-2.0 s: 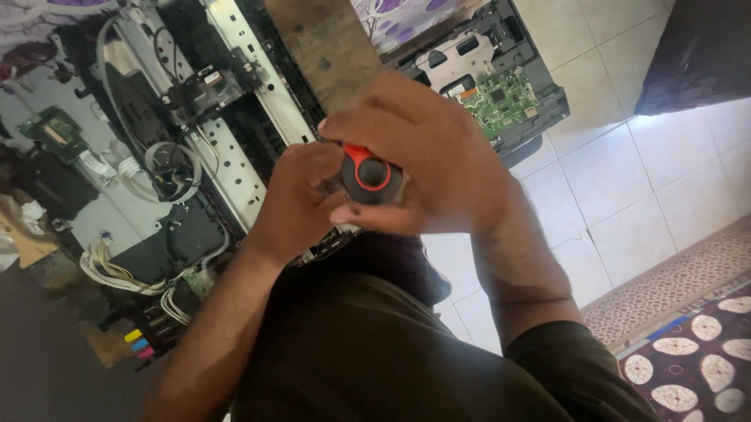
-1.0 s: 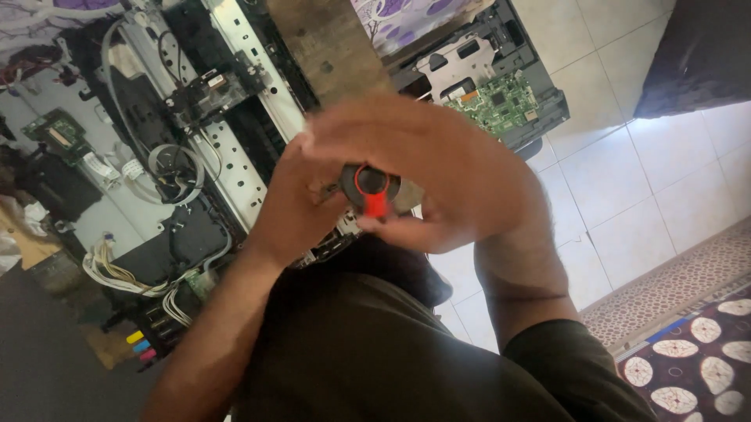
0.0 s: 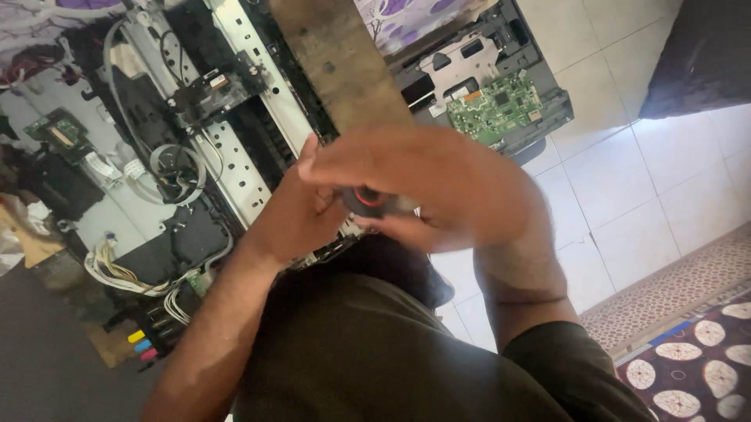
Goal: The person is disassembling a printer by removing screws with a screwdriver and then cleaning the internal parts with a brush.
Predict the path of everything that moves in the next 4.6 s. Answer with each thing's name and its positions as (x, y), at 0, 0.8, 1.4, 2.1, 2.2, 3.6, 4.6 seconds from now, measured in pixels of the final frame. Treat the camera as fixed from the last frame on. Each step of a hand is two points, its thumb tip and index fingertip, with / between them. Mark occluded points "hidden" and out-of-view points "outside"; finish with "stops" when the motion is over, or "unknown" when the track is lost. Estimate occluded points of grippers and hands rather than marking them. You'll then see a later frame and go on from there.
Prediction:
black and red multi-bit screwdriver: (365, 198) (371, 196) (373, 188) (362, 212) (366, 213) (368, 171) (384, 161)
left hand: (354, 200)/(371, 178) (342, 196)/(354, 158) (356, 204)/(377, 172) (351, 205)/(372, 170) (351, 205)/(359, 192) (350, 192)/(358, 185) (363, 186)/(347, 187)
right hand: (351, 216)/(313, 168) (365, 220)/(317, 171) (374, 216)/(333, 161) (379, 231)/(326, 174) (367, 229)/(324, 181) (350, 208)/(347, 159) (360, 198)/(367, 145)

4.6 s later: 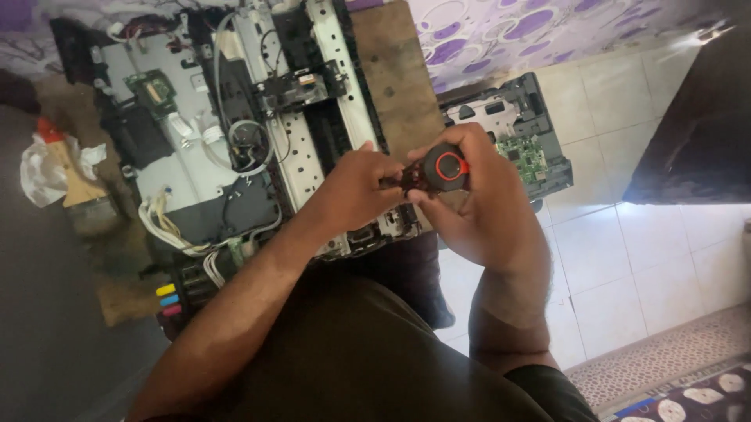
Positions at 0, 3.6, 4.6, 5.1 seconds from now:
black and red multi-bit screwdriver: (433, 171) (394, 190) stops
right hand: (414, 198)/(432, 152) (385, 220)/(380, 171) (391, 217)/(377, 168) (372, 218)/(376, 150)

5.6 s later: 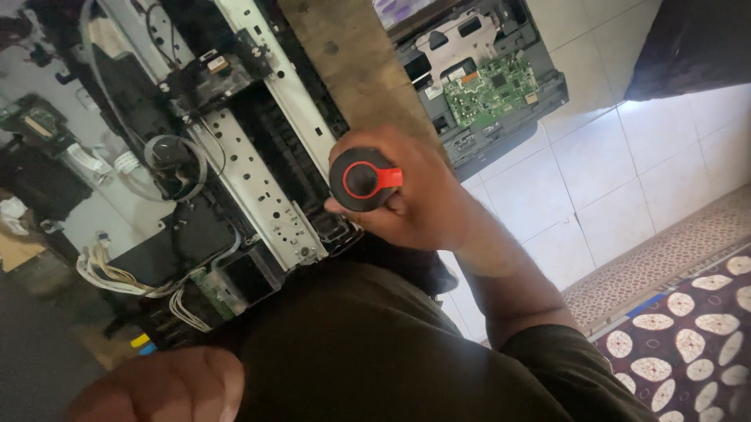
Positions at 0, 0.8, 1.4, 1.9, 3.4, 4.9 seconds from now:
black and red multi-bit screwdriver: (361, 181) (337, 188) (20, 224) (91, 222) (70, 212) (70, 212)
wooden paintbrush with red tip: (16, 249) (16, 249) (16, 249) (16, 249) (67, 273) (489, 110)
right hand: (328, 208)/(339, 164) (284, 248)/(277, 150) (248, 265)/(192, 156) (274, 238)/(236, 149) (329, 205)/(305, 144) (458, 141)/(457, 127)

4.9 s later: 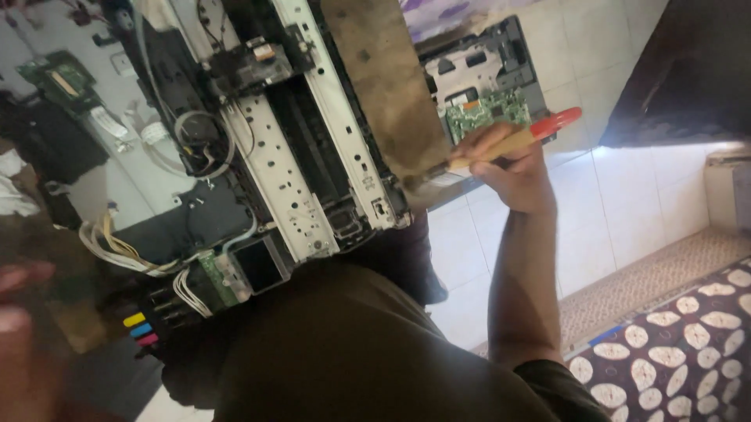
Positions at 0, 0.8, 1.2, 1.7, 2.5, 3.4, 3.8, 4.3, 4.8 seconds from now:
wooden paintbrush with red tip: (495, 149) (486, 136) (397, 118) (404, 164) (332, 195) (309, 167) (320, 176) (458, 201) (513, 215)
opened printer chassis: (197, 141) (197, 141) (197, 141) (197, 141) (197, 141) (197, 141) (197, 141) (195, 155) (230, 140)
left hand: (23, 317)/(27, 277) (75, 288)/(60, 244) (77, 262)/(58, 222) (89, 259)/(72, 223) (105, 248)/(103, 215) (102, 243)/(101, 211) (111, 240)/(104, 206) (104, 232)/(111, 208) (158, 219)/(158, 200)
right hand: (463, 174)/(464, 160) (473, 144)/(474, 128) (369, 135)/(380, 118) (377, 166)/(390, 163) (293, 199)/(304, 202) (276, 174)/(292, 181) (288, 187)/(296, 192) (436, 201)/(436, 192) (507, 196)/(490, 184)

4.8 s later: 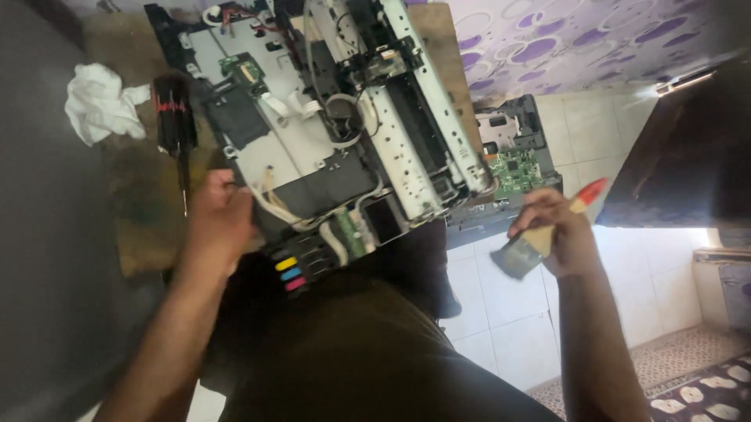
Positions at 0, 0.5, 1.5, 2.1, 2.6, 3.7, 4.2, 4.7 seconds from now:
wooden paintbrush with red tip: (547, 231) (504, 252) (536, 269) (566, 245) (559, 186) (533, 181) stops
opened printer chassis: (334, 129) (389, 149) (399, 162) (400, 158) (383, 144) (373, 146) (376, 145) (369, 138)
left hand: (246, 189)/(244, 177) (347, 242)/(335, 225) (269, 168)/(242, 117) (252, 198)/(238, 161) (268, 246)/(236, 213) (278, 243)/(242, 227) (282, 248)/(242, 221) (279, 245)/(232, 219)
right hand: (543, 214)/(527, 204) (501, 234)/(495, 199) (533, 255)/(530, 211) (561, 231)/(538, 180) (554, 174)/(521, 136) (528, 176)/(507, 127) stops

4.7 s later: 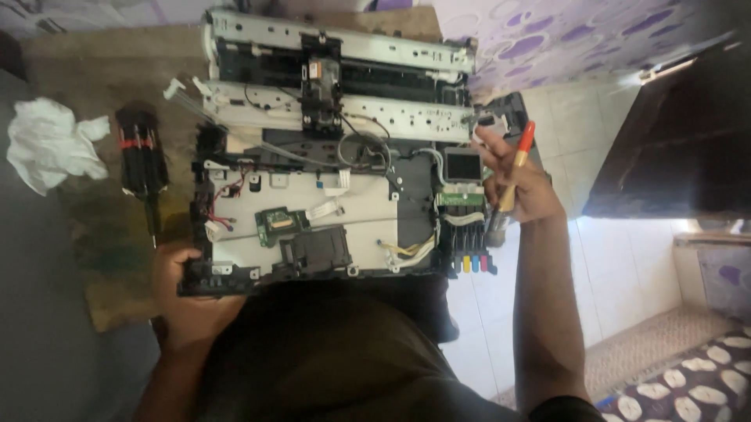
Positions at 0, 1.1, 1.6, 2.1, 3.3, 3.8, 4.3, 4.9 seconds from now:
wooden paintbrush with red tip: (509, 188) (460, 95) (474, 69) (492, 83) (463, 81) (405, 11) (407, 26) (447, 7)
opened printer chassis: (338, 158) (341, 178) (340, 176) (335, 190) (339, 174) (340, 175) (344, 181) (345, 173)
left hand: (250, 274)/(197, 252) (249, 304)/(208, 275) (251, 298)/(209, 267) (204, 312)/(205, 296) (253, 292)/(210, 269) (258, 287)/(216, 261) (256, 296)/(216, 269) (254, 295)/(216, 269)
right hand: (503, 184)/(481, 131) (462, 67)/(450, 79) (449, 59)/(457, 69) (466, 88)/(469, 78) (443, 79)/(452, 82) (392, 16)/(397, 18) (395, 25)/(404, 24) (421, 5)/(431, 9)

